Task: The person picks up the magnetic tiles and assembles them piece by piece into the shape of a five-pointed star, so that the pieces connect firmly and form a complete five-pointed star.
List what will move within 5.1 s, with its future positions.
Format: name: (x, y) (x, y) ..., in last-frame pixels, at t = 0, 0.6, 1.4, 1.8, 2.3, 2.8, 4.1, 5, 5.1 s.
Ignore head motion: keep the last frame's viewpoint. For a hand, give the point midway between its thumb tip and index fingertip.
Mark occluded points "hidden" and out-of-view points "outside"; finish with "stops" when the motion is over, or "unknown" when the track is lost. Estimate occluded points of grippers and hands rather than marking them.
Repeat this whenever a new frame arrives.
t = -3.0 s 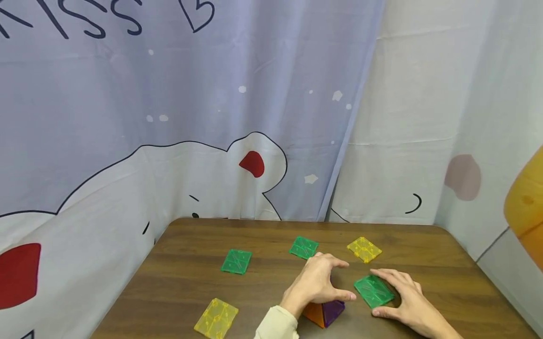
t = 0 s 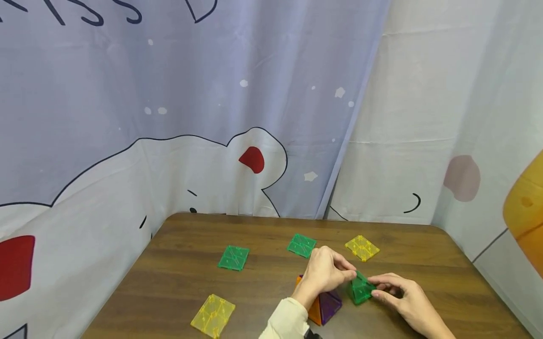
orange and purple magnetic tile pentagon: (322, 305) (322, 305) (322, 305) (320, 299) (322, 300) (322, 300) (319, 299) (316, 295) (316, 295)
green magnetic tile piece: (362, 288) (361, 286) (358, 288) (352, 290) (345, 292) (345, 292) (341, 289) (333, 278) (333, 278)
left hand: (351, 270) (347, 271) (324, 273) (317, 287) (321, 290) (322, 291) (314, 293) (306, 292) (306, 293)
right hand: (366, 284) (368, 282) (369, 282) (361, 282) (353, 281) (351, 285) (366, 243) (359, 250) (361, 253)

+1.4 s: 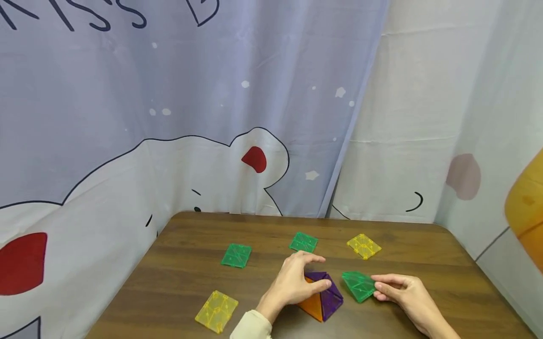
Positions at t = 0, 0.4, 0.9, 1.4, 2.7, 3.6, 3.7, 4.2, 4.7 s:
green magnetic tile piece: (359, 285) (353, 287) (346, 289) (346, 290) (342, 287) (334, 276) (334, 276) (334, 274) (331, 272)
yellow magnetic tile piece: (364, 246) (364, 246) (364, 246) (364, 246) (364, 246) (362, 248) (364, 251) (362, 263) (365, 266)
left hand: (325, 270) (318, 285) (322, 287) (323, 288) (315, 290) (307, 289) stops
right hand: (370, 280) (362, 280) (354, 279) (352, 283) (367, 242) (361, 249) (362, 251) (368, 256) (361, 263)

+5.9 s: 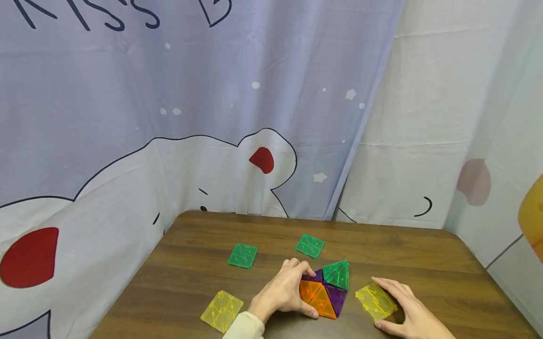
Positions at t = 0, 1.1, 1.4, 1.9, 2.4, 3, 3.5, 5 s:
orange and purple magnetic tile pentagon: (322, 293) (327, 310) stops
yellow magnetic tile piece: (376, 301) (375, 303) (372, 305) (371, 306) (371, 304) (371, 302) (366, 301) (352, 284)
left hand: (314, 294) (355, 298) (354, 300) (351, 300) (350, 300) (351, 299) (346, 293) (347, 279)
right hand: (367, 296) (373, 298) (373, 300) (371, 301) (373, 303) (375, 301) (369, 299) (356, 291)

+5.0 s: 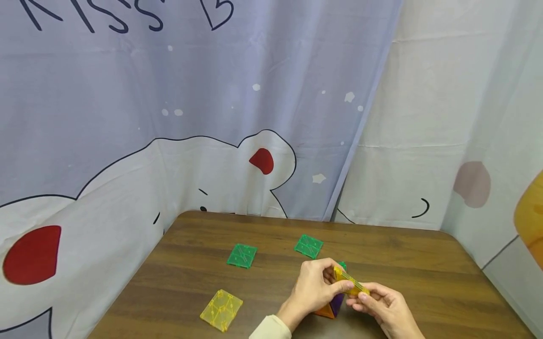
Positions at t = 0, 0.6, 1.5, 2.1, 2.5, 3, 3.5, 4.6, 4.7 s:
orange and purple magnetic tile pentagon: (328, 307) (328, 307) (328, 307) (328, 307) (328, 307) (328, 307) (328, 307) (319, 289) (319, 289)
green magnetic tile piece: (343, 266) (343, 266) (343, 266) (343, 266) (343, 266) (343, 266) (343, 266) (327, 266) (325, 264)
left hand: (345, 278) (344, 269) (353, 281) (349, 280) (352, 273) (343, 271) (339, 267) (315, 286) (315, 285)
right hand: (354, 290) (344, 287) (344, 284) (346, 287) (343, 281) (354, 283) (357, 281) (364, 288) (363, 288)

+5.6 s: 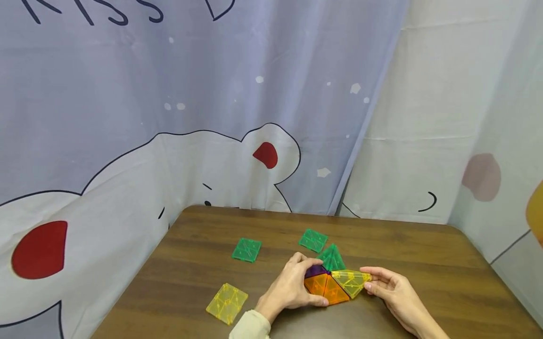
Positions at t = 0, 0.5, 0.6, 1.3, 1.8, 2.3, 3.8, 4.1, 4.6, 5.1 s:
green magnetic tile piece: (332, 258) (347, 260) stops
yellow magnetic tile piece: (351, 282) (360, 285) stops
green magnetic tile piece: (313, 240) (313, 240) (313, 240) (315, 243) (299, 248) (284, 269) (280, 286) (279, 286) (284, 276) (288, 268)
left hand: (323, 280) (323, 276) (320, 269) (316, 245) (301, 253) (286, 278) (276, 286) (274, 287) (274, 264) (275, 256)
right hand: (358, 275) (373, 280) (375, 279) (379, 268) (382, 266) (360, 252) (284, 286) (284, 283) (294, 270) (311, 265)

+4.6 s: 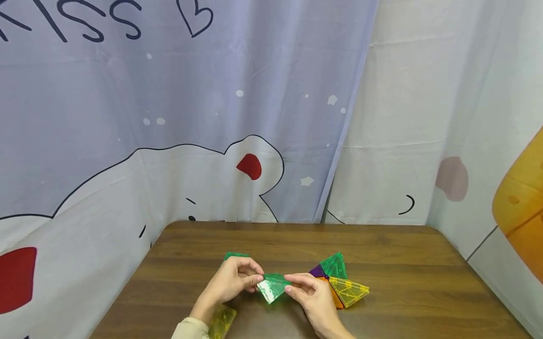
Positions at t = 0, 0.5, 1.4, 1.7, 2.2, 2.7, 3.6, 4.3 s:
green magnetic tile piece: (335, 266) (335, 266) (324, 262) (317, 260) stops
yellow magnetic tile piece: (349, 291) (349, 291) (347, 280) (343, 274) stops
green magnetic tile piece: (272, 287) (277, 278) (291, 276) (293, 277) (301, 277) stops
green magnetic tile piece: (234, 256) (234, 256) (234, 256) (234, 256) (234, 256) (234, 256) (241, 267) (257, 292)
left hand: (261, 275) (263, 268) (276, 265) (280, 267) (288, 266) (277, 258) (243, 268) (251, 285)
right hand: (282, 281) (299, 274) (346, 267) (338, 263) (335, 270) (335, 271) (322, 252) (260, 291)

